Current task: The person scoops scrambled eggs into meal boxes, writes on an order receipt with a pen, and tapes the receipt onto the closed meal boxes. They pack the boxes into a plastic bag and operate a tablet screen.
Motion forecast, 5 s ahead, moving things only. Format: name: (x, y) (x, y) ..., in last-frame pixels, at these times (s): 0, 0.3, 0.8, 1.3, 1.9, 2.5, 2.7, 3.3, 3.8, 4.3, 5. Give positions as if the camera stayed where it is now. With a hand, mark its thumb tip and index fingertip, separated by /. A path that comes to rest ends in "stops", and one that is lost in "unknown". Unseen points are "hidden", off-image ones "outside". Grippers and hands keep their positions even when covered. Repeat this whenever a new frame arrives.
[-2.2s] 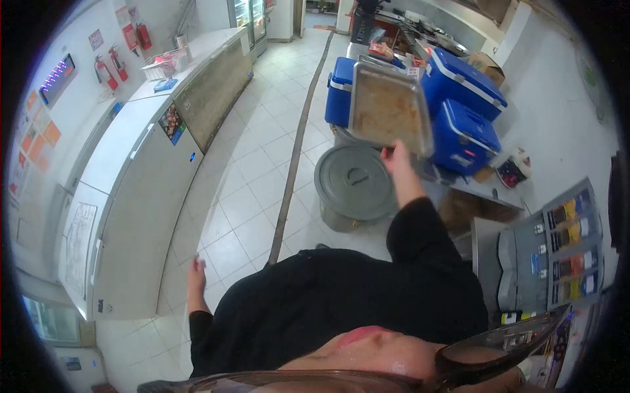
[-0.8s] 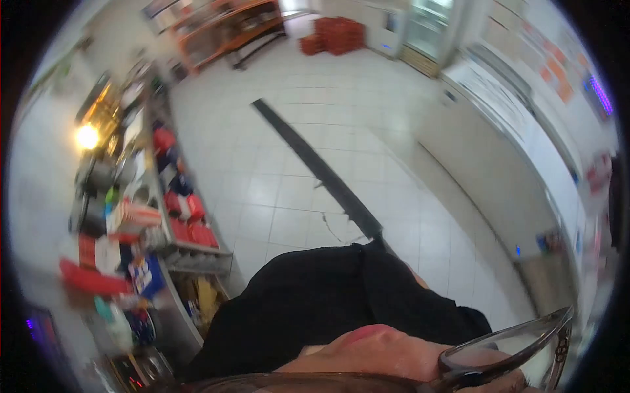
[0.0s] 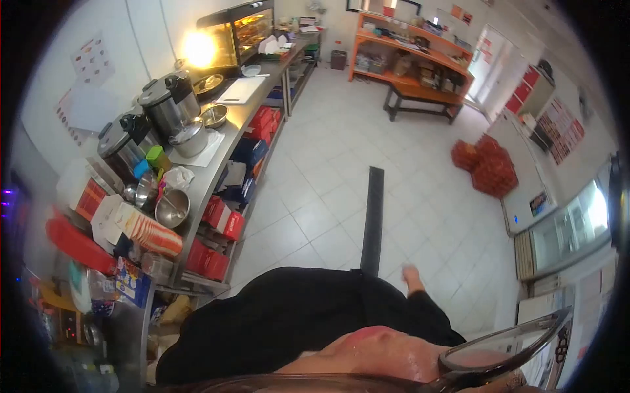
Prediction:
printed order receipt: hidden (288, 44) (288, 44) (288, 44) (289, 43) (294, 42) (290, 45) (286, 18) (286, 18) (287, 20) (297, 32)
black mesh food cover: hidden hidden hidden (278, 35) (278, 35) (278, 35) (278, 35) (273, 36) (271, 23) (252, 27) (255, 23)
left hand: (253, 303)/(253, 305) (252, 252)/(251, 256) (291, 102)/(291, 102) (291, 104)/(290, 108) (289, 42)/(285, 41) (294, 39)/(290, 37) (294, 43)/(293, 41) (290, 15)/(286, 14) (291, 16)/(285, 14) (292, 18)/(286, 16) (299, 28)/(295, 28)
right hand: (402, 270)/(403, 272) (373, 178)/(373, 182) (398, 179)/(399, 184) (367, 76)/(367, 79) (374, 77)/(374, 79) (316, 40)/(316, 42) (306, 38)/(305, 40) (289, 38)/(288, 39) (280, 20)/(279, 21) (258, 15)/(257, 16) (269, 20)/(269, 21)

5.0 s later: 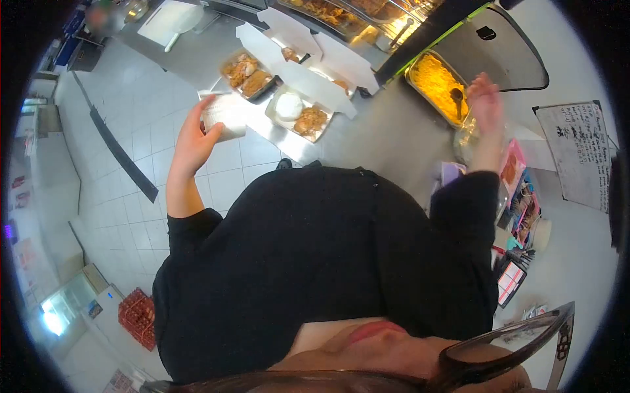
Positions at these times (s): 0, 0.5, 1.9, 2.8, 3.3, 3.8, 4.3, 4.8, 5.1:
printed order receipt: (224, 115) (238, 125) (443, 114) (415, 99) stops
meal box with rice and chicken: (299, 115) (308, 122) (408, 174) stops
black serving spoon: (458, 100) (458, 100) (458, 100) (442, 78) (425, 78) (456, 83) (438, 183) (427, 189) (453, 157)
left hand: (220, 124)/(217, 101) (250, 111)/(252, 111) (431, 97)/(429, 96) (407, 91)/(401, 90) (408, 86)/(400, 87) (407, 83)/(403, 82) (401, 85)/(397, 85) stops
right hand: (491, 90)/(482, 81) (333, 140)/(338, 147) (480, 140)/(475, 141) (428, 86)/(428, 88) (426, 84)/(425, 84) (457, 88)/(454, 91) (438, 194)/(437, 191) (422, 199)/(421, 199) (454, 169)/(448, 168)

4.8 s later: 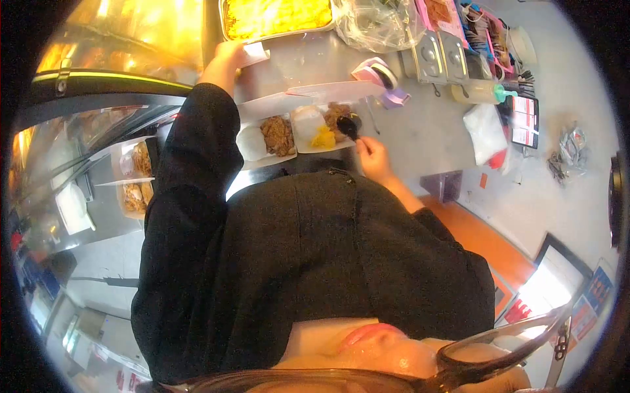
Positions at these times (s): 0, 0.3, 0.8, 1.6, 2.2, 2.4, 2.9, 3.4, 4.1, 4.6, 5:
printed order receipt: (255, 53) (259, 53) (260, 54) (261, 56) (259, 56) (259, 56) (241, 67) (198, 216) (190, 232) (206, 223) (241, 213)
black serving spoon: (351, 131) (338, 100) outside (258, 16) (251, 32) (256, 27) outside (298, 111) (293, 132) (265, 5) (250, 17)
left hand: (245, 49)/(243, 50) (243, 46)/(243, 50) (244, 42)/(240, 49) (243, 42)/(240, 51) (241, 44)/(239, 50) (240, 43)/(237, 50) (223, 77)/(224, 59) (189, 220)/(188, 205) (184, 236)/(182, 223) (194, 228)/(194, 218) (231, 219)/(233, 207)
right hand: (356, 145)/(355, 144) (347, 109)/(342, 112) (261, 12)/(264, 11) (255, 16)/(256, 19) (248, 31)/(252, 30) (245, 28)/(250, 32) outside/(278, 2) (300, 136)/(296, 136) (290, 168)/(288, 159) (279, 38)/(283, 24) (388, 4)/(392, 3)

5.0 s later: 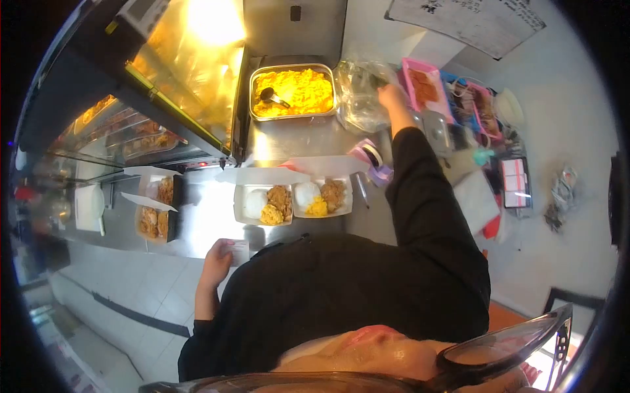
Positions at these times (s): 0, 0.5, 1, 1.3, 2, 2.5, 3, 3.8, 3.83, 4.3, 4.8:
printed order receipt: (237, 252) (263, 253) (258, 261) (240, 257) (197, 273) (336, 230) (400, 219) (401, 220) (401, 219) (370, 243) (298, 327)
small packet of greens: hidden hidden (366, 82) (365, 111) (318, 189) stops
clear packet of brown sauce: hidden hidden hidden hidden hidden hidden hidden (484, 124) (485, 125) (509, 162) (343, 197)
left hand: (228, 255)/(231, 245) (257, 261)/(257, 253) (250, 268)/(251, 260) (229, 261)/(231, 250) (185, 281)/(181, 256) (309, 248)/(322, 210) (398, 214)/(395, 215) (399, 216)/(396, 214) (399, 216)/(396, 214) (367, 243)/(367, 241) (292, 326)/(292, 319)
right hand: (379, 91)/(383, 89) (382, 70)/(380, 72) (377, 74)/(376, 76) (372, 114)/(372, 120) (355, 192)/(360, 182) (403, 243)/(399, 239) (506, 165)/(503, 166) (496, 118)/(493, 121) (497, 119)/(493, 121) (525, 153)/(520, 151) (360, 199)/(360, 192)

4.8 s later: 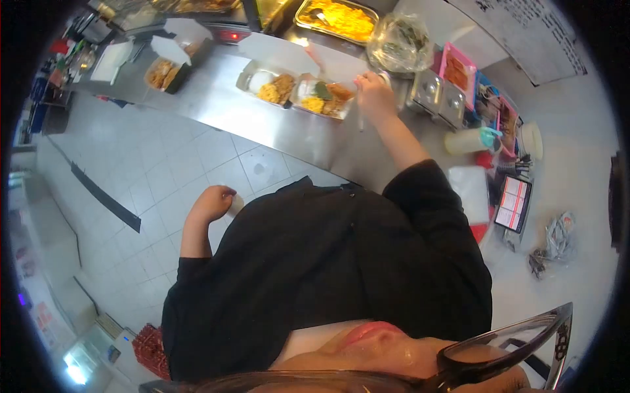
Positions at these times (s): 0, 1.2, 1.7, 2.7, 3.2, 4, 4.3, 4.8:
printed order receipt: (235, 204) (222, 234) (227, 215) (380, 147) stops
ballpoint pen: (360, 120) hidden (363, 120) (389, 162) (386, 162) (385, 169) (392, 174) (402, 176)
left hand: (229, 198)/(234, 194) (214, 231)/(219, 227) (217, 218)/(225, 208) (371, 153)/(377, 130) stops
right hand: (356, 83)/(358, 79) (340, 74)/(343, 78) (346, 102)/(354, 101) (384, 147)/(387, 147) (378, 143)/(381, 142) (380, 146)/(383, 144) (383, 151)/(387, 150) (390, 150)/(395, 150)

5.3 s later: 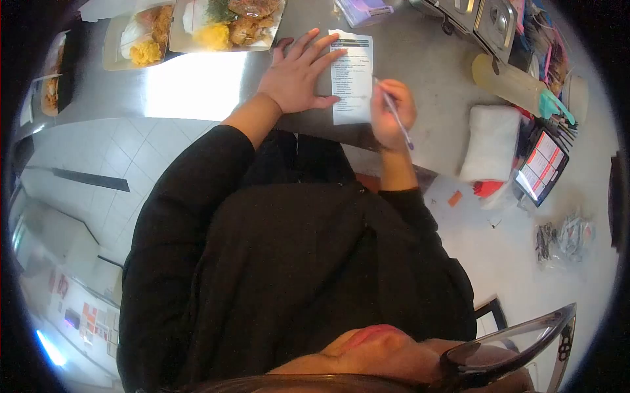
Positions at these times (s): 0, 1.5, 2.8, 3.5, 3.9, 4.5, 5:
ballpoint pen: (395, 114) (376, 114) (372, 125) (371, 127) (362, 128) (368, 134) (378, 134)
right hand: (385, 86)/(394, 85) (355, 93)/(363, 93) (355, 98)/(364, 101) (353, 105)/(361, 107) (346, 107)/(353, 107) (351, 111)/(360, 111) (365, 108)/(371, 111)

